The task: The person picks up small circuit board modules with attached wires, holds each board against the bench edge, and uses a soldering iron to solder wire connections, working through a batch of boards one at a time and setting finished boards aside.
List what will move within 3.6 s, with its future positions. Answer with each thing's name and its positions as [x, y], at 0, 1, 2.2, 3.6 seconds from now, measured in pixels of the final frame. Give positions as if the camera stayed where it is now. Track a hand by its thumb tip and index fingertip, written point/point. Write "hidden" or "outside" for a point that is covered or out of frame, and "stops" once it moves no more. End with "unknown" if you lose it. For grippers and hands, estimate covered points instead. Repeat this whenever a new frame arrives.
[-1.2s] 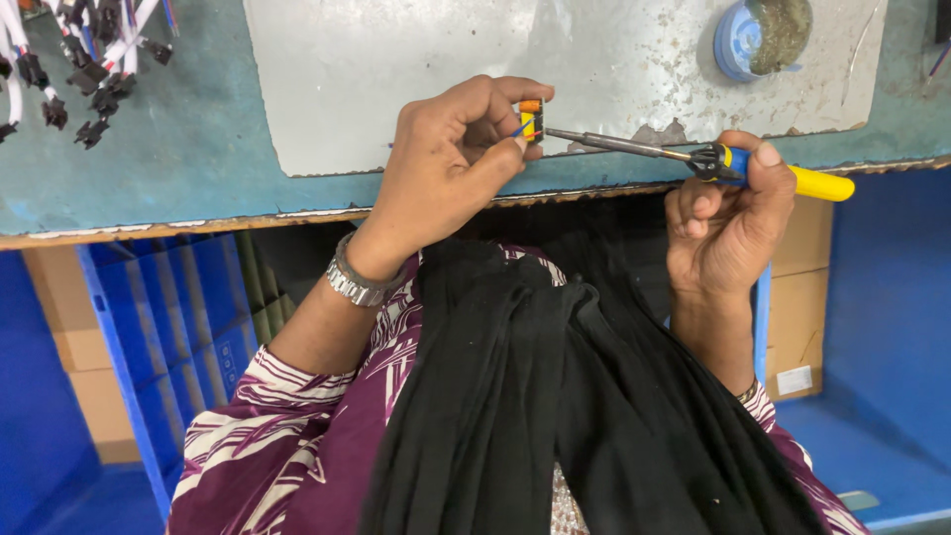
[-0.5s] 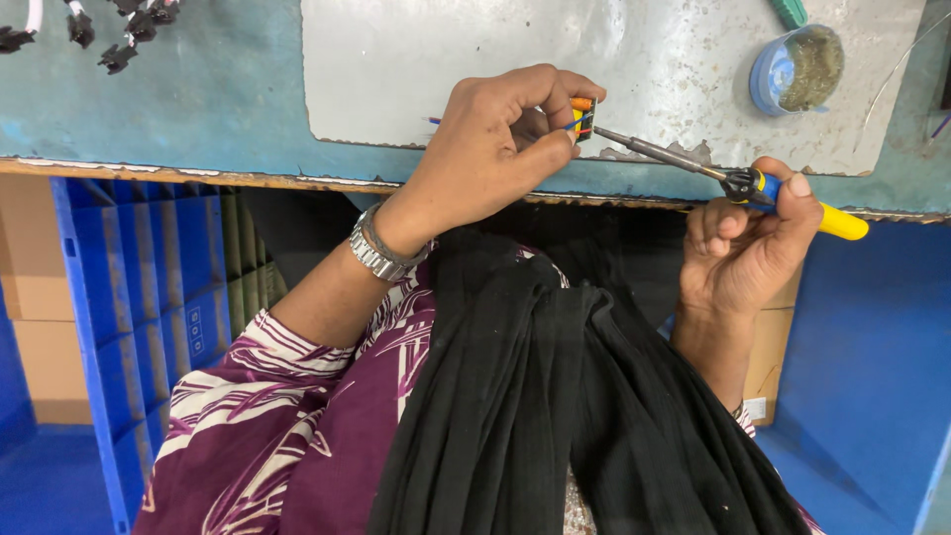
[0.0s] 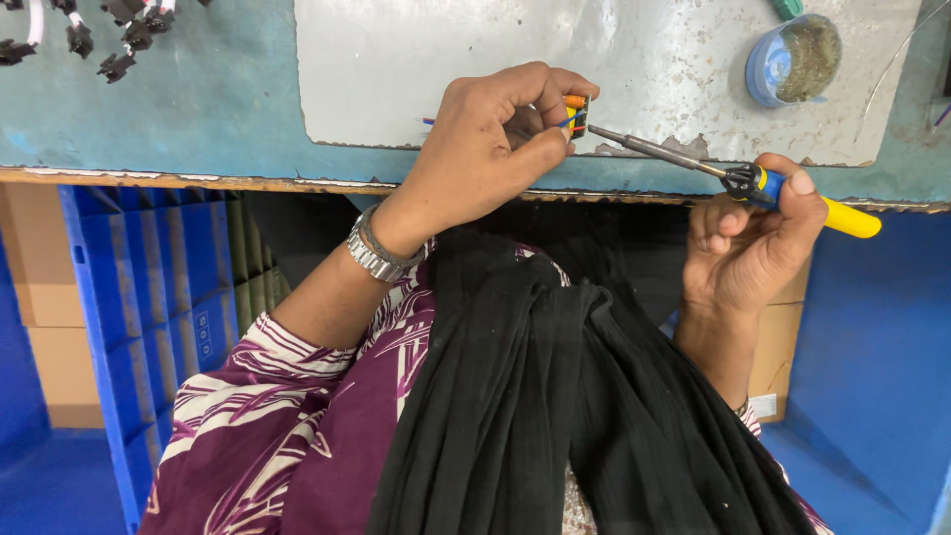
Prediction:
small circuit board with wires: [575, 117] [564, 112] [541, 103] [588, 128]
yellow and blue soldering iron: [747, 181] [744, 185] [684, 203] [734, 95]
left hand: [558, 136]/[544, 133] [546, 129]/[535, 125] [523, 114]/[518, 117] [573, 156]/[561, 147]
right hand: [810, 185]/[762, 177] [807, 187]/[760, 183] [735, 215]/[701, 194] [611, 172]/[716, 135]

